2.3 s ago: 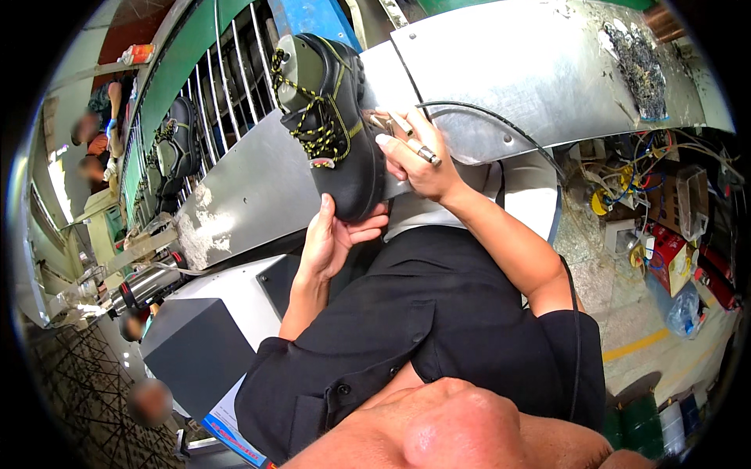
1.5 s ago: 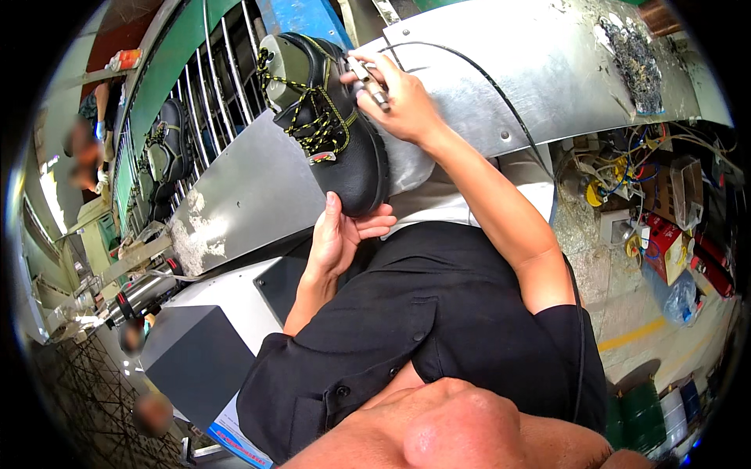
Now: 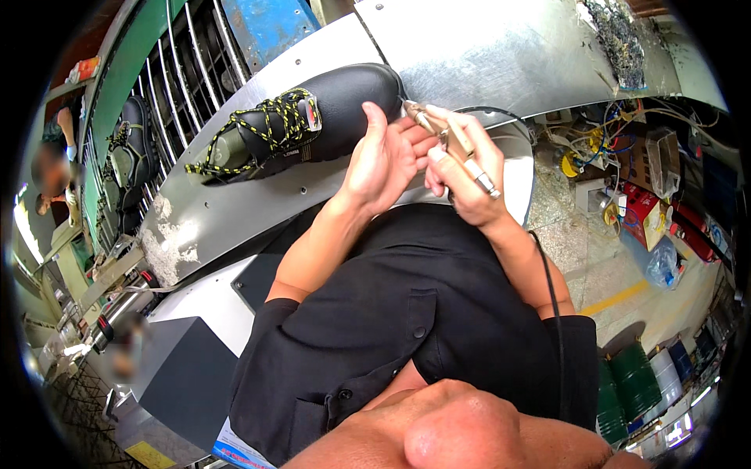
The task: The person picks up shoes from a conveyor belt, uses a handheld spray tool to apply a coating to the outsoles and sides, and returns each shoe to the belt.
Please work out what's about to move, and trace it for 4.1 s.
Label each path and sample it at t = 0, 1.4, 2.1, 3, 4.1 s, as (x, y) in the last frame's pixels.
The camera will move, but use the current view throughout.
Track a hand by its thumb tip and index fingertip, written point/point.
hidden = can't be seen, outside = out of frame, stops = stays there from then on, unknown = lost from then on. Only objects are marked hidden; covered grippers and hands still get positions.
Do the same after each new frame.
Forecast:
metal spray tool with black hose: (455, 149) (486, 100) (573, 58) (587, 59) (576, 50)
black shoe with yellow laces: (303, 123) (276, 118) hidden hidden hidden
black shoe with yellow laces: (131, 147) (131, 147) (131, 147) (141, 134) (283, 94)
left hand: (363, 100)/(439, 117) (232, 202)/(229, 169) unknown
right hand: (435, 152)/(428, 115) (464, 99)/(453, 67) (560, 50)/(569, 33) (573, 48)/(582, 32) (561, 43)/(569, 25)

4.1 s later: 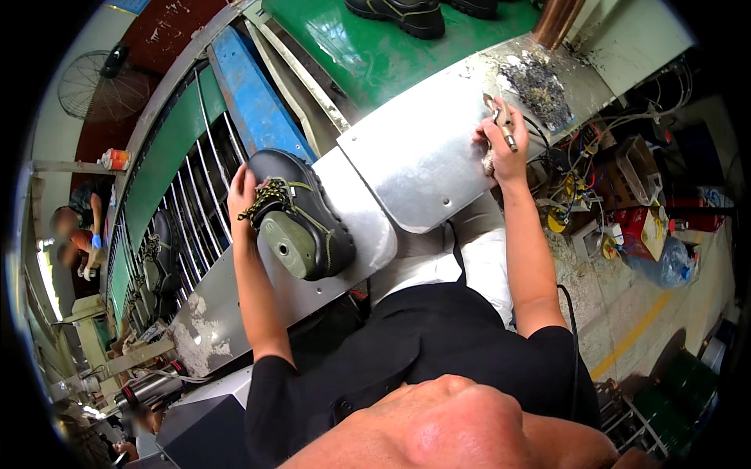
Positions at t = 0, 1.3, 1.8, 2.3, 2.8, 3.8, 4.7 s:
metal spray tool with black hose: (501, 122) (351, 168) (388, 200) (402, 204) (370, 207) (425, 239) (417, 219)
black shoe with yellow laces: (296, 215) (259, 223) (283, 198) (289, 197) (288, 227) (320, 232) (322, 227)
left hand: (247, 170)/(248, 166) (229, 157)/(227, 120) (206, 154)/(217, 123) (196, 187)/(212, 172) (242, 283)/(255, 275) (342, 259)/(391, 259) (297, 342)/(264, 283)
right hand: (486, 123)/(491, 103) (333, 179)/(317, 142) (377, 210)/(368, 185) (392, 210)/(382, 192) (355, 208)/(349, 194) (409, 248)/(396, 235) (404, 223)/(397, 203)

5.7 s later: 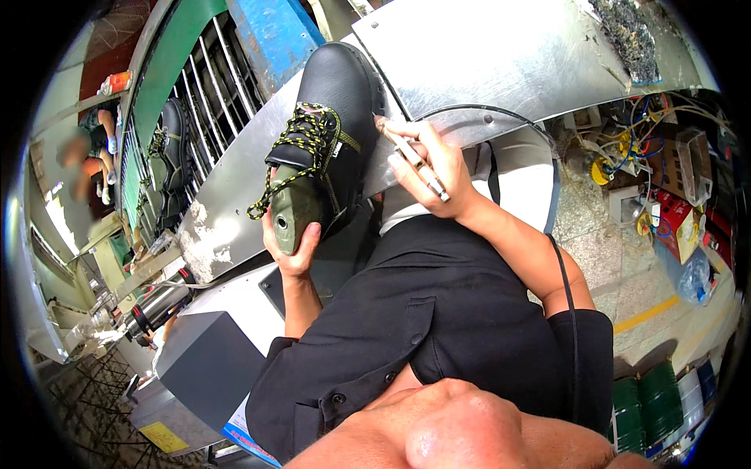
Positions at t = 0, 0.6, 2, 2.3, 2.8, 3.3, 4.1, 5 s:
metal spray tool with black hose: (413, 158) (602, 62) (600, 77) (602, 69) (599, 67) (600, 62) (597, 68) (384, 37)
black shoe with yellow laces: (320, 138) (284, 58) hidden hidden hidden hidden hidden hidden
black shoe with yellow laces: (170, 147) (170, 147) (173, 139) (173, 145) (172, 132) (316, 80) (271, 131) (278, 82)
left hand: (314, 224)/(276, 190) (232, 116)/(247, 93) (188, 152)/(179, 176) (179, 158)/(176, 177) (176, 154)/(176, 149) (317, 168)/(289, 106) (209, 144)/(158, 50) (197, 45)/outside
right hand: (399, 164)/(394, 128) (592, 53)/(593, 32) (596, 52)/(609, 32) (602, 47)/(610, 28) (600, 50)/(609, 32) (589, 54)/(598, 36) (614, 53)/(634, 53) (351, 56)/(337, 9)

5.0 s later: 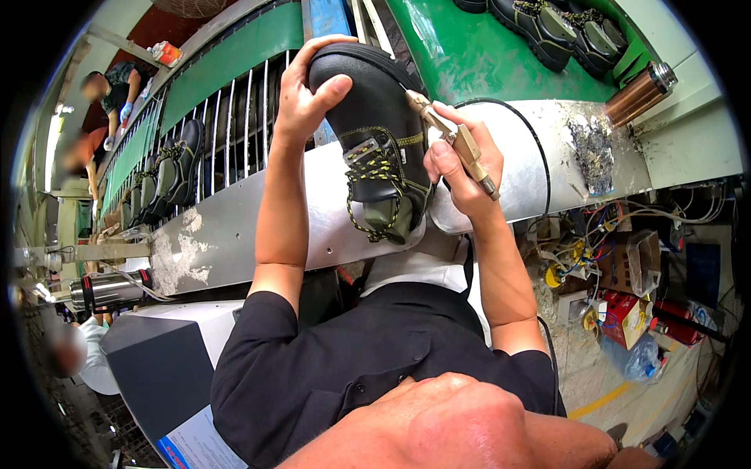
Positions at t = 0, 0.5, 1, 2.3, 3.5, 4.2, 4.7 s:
metal spray tool with black hose: (455, 141) (443, 195) (440, 195) (424, 179) (439, 181) (477, 219) (461, 187)
black shoe with yellow laces: (373, 138) (363, 139) (333, 155) (357, 176) (357, 165) (356, 186) (343, 186)
left hand: (350, 78)/(348, 42) (316, 64)/(325, 40) (252, 127)/(269, 118) (348, 231)/(380, 239) (362, 223)/(396, 235) (407, 189)/(454, 212) (307, 247)/(262, 192)
right hand: (434, 144)/(434, 110) (430, 198)/(432, 173) (428, 194)/(426, 177) (410, 183)/(411, 163) (423, 187)/(411, 172) (464, 223)/(458, 199) (446, 187)/(445, 181)

